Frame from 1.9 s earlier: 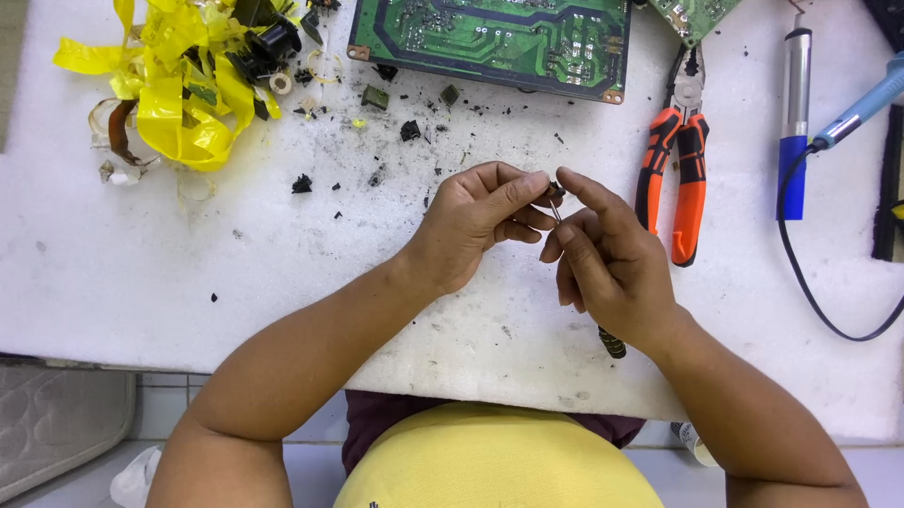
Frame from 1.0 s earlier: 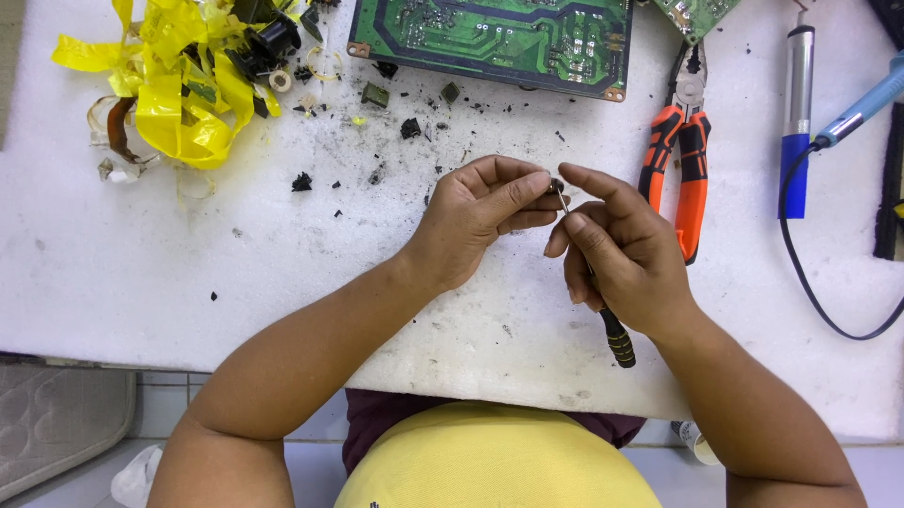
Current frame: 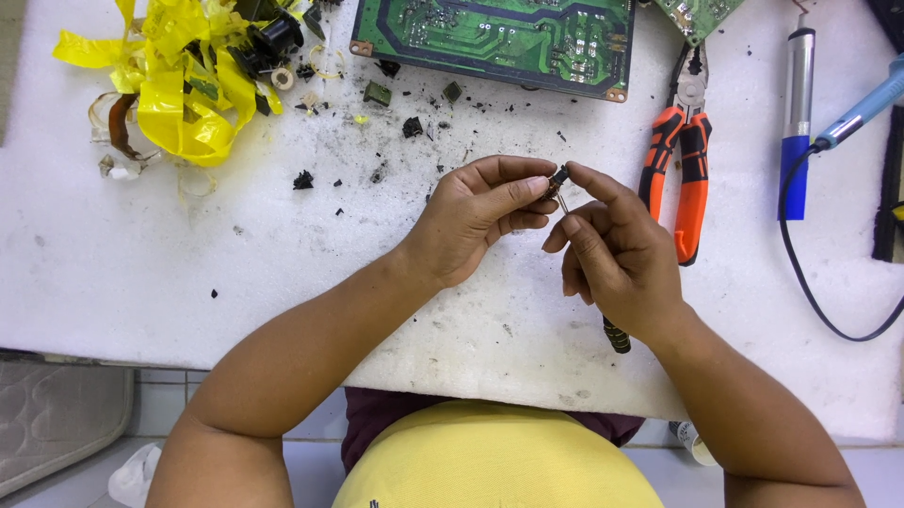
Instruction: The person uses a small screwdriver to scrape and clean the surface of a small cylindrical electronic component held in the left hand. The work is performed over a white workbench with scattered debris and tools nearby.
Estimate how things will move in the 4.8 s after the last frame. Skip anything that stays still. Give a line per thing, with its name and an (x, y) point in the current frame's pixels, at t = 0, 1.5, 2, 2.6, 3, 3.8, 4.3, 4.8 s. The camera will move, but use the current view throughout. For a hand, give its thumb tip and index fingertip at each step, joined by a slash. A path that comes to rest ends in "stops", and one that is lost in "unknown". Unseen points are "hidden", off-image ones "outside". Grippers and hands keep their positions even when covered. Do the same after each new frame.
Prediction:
right hand: (576, 223)/(577, 164) (582, 226)/(573, 173) (585, 226)/(570, 182) (584, 226)/(570, 176) (583, 225)/(574, 180) (580, 223)/(565, 184) stops

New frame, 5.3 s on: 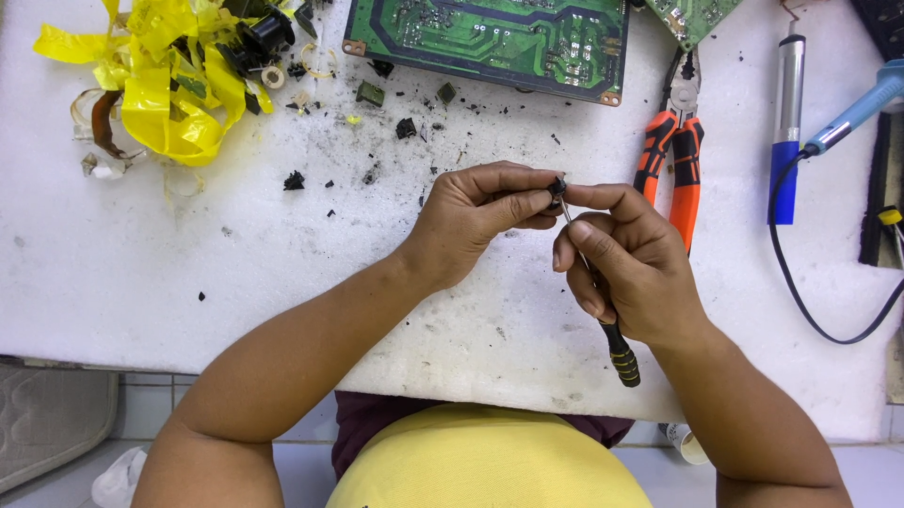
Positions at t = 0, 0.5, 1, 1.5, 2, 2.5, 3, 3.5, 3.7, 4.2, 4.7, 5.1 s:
small screwdriver with black and yellow handle: (599, 294) (600, 292) (602, 292) (599, 293) (600, 285) (593, 283) (591, 282) (593, 280) (595, 280) stops
right hand: (581, 227)/(564, 193) (584, 221)/(565, 188) (584, 222)/(565, 191) (578, 225)/(562, 192) (586, 212)/(569, 176) (577, 222)/(568, 172) (575, 223)/(567, 174) (574, 227)/(567, 175) (575, 230)/(568, 174) (579, 228)/(575, 174) (584, 221)/(578, 167) (577, 229)/(571, 176)

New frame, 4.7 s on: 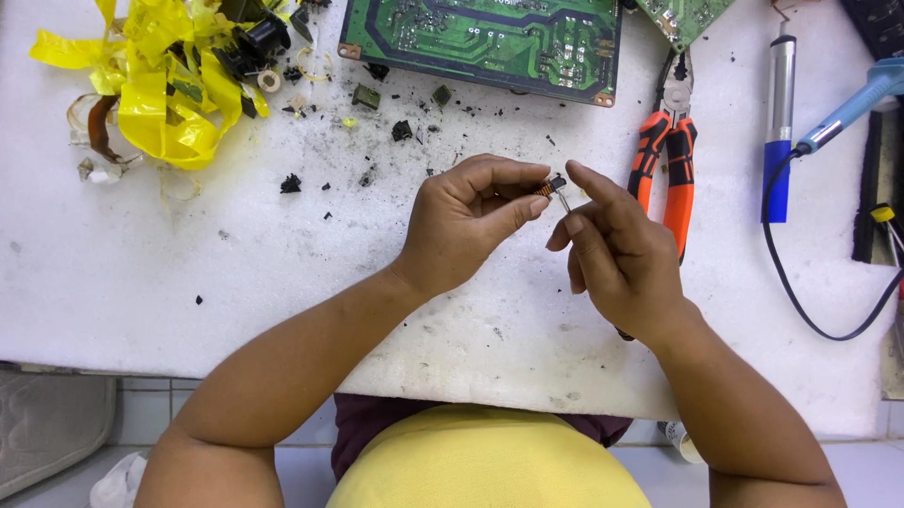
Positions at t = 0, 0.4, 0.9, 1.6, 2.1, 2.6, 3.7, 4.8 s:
right hand: (580, 223)/(573, 169) (574, 231)/(567, 179) (592, 214)/(572, 184) (591, 211)/(573, 181) (574, 232)/(574, 177) (592, 217)/(577, 181) (577, 220)/(559, 180) (577, 220)/(562, 194)

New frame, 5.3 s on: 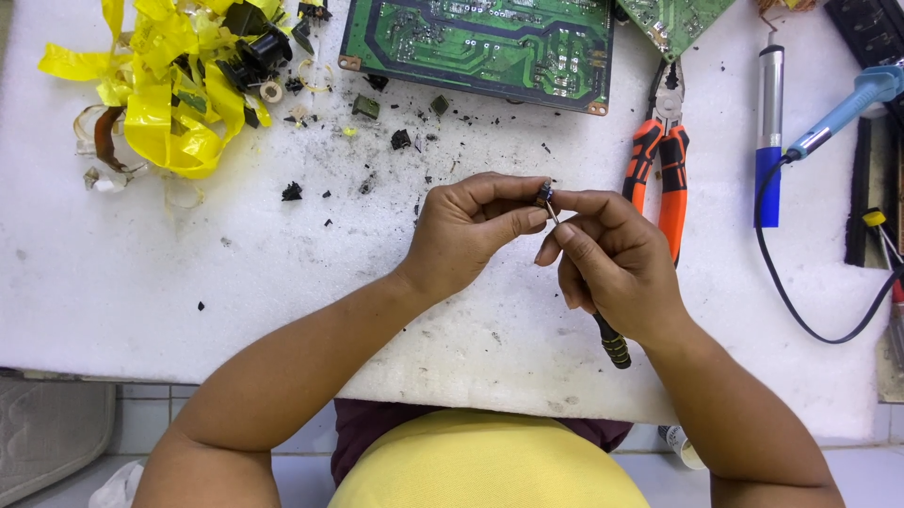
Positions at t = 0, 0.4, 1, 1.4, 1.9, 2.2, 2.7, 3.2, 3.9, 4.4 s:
left hand: (541, 214)/(542, 182) (540, 210)/(540, 178) (538, 214)/(543, 176) (538, 212)/(544, 175) (538, 211)/(542, 177) (539, 212)/(543, 175) (526, 192)/(543, 168) (534, 200)/(548, 177) stops
right hand: (566, 230)/(551, 198) (572, 222)/(552, 198) (567, 232)/(558, 180) (566, 235)/(557, 183) (568, 236)/(558, 189) (570, 230)/(556, 184) (566, 239)/(551, 198) (566, 241)/(553, 213) (563, 245)/(549, 217) (566, 240)/(554, 198)

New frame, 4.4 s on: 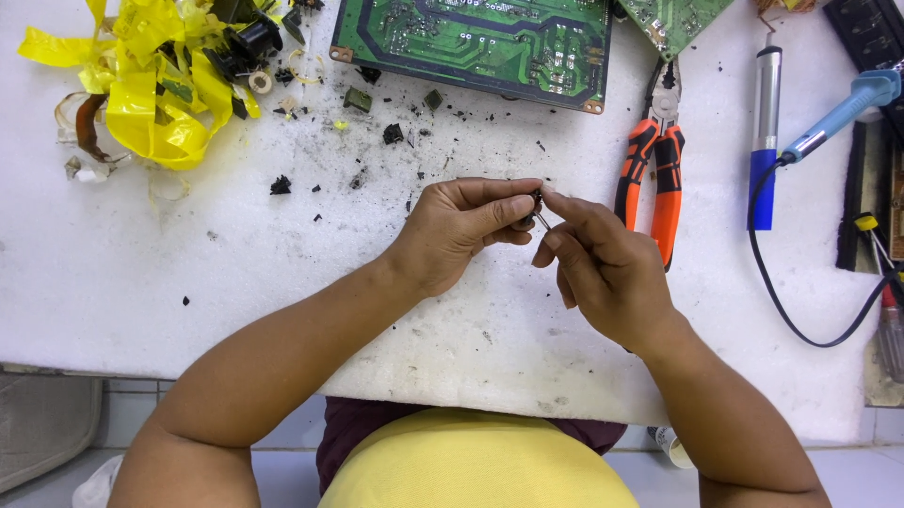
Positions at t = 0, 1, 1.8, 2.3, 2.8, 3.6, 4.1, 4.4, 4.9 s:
left hand: (525, 201)/(536, 181) (530, 200)/(536, 183) (536, 214)/(536, 190) (540, 220)/(544, 191) (537, 208)/(545, 180) stops
right hand: (559, 239)/(548, 197) (563, 236)/(562, 182) (566, 240)/(563, 180) (568, 241)/(561, 186) (575, 237)/(557, 182) (572, 241)/(563, 185) (578, 230)/(558, 188) (570, 237)/(562, 183) (572, 241)/(563, 187)

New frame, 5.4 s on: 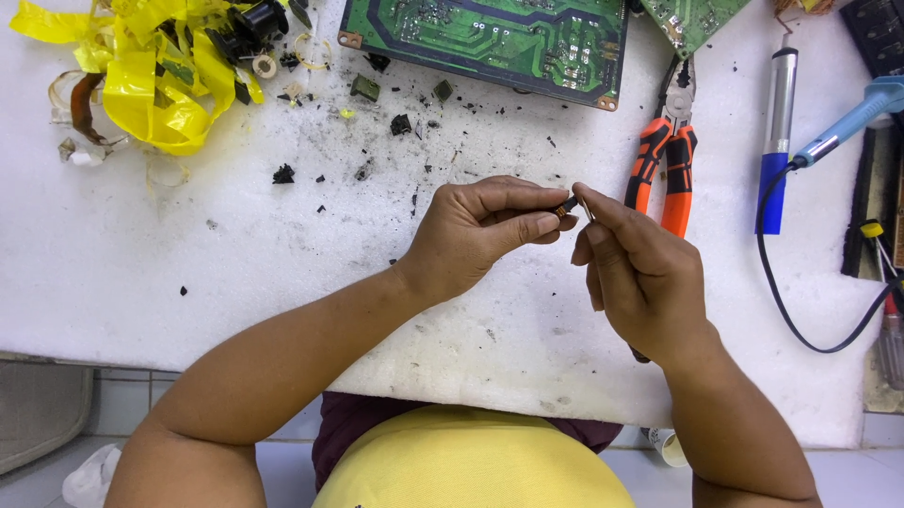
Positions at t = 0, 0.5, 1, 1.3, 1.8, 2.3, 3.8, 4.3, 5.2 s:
small screwdriver with black and yellow handle: (613, 282) (607, 294) (611, 295) (610, 284) (601, 296) (601, 289) (603, 297) (605, 301) (598, 287)
left hand: (555, 219)/(564, 191) (552, 220)/(560, 187) (552, 218)/(557, 189) (551, 205)/(561, 183) (543, 201)/(558, 168) (542, 205)/(570, 172) (543, 205)/(569, 178) (542, 203)/(565, 173) (542, 198)/(560, 165)
right hand: (602, 231)/(580, 192) (581, 245)/(576, 189) (590, 236)/(571, 182) (594, 230)/(574, 186) (580, 244)/(559, 211) (576, 245)/(563, 210) (579, 240)/(560, 212) (582, 239)/(561, 208) (587, 232)/(577, 193)

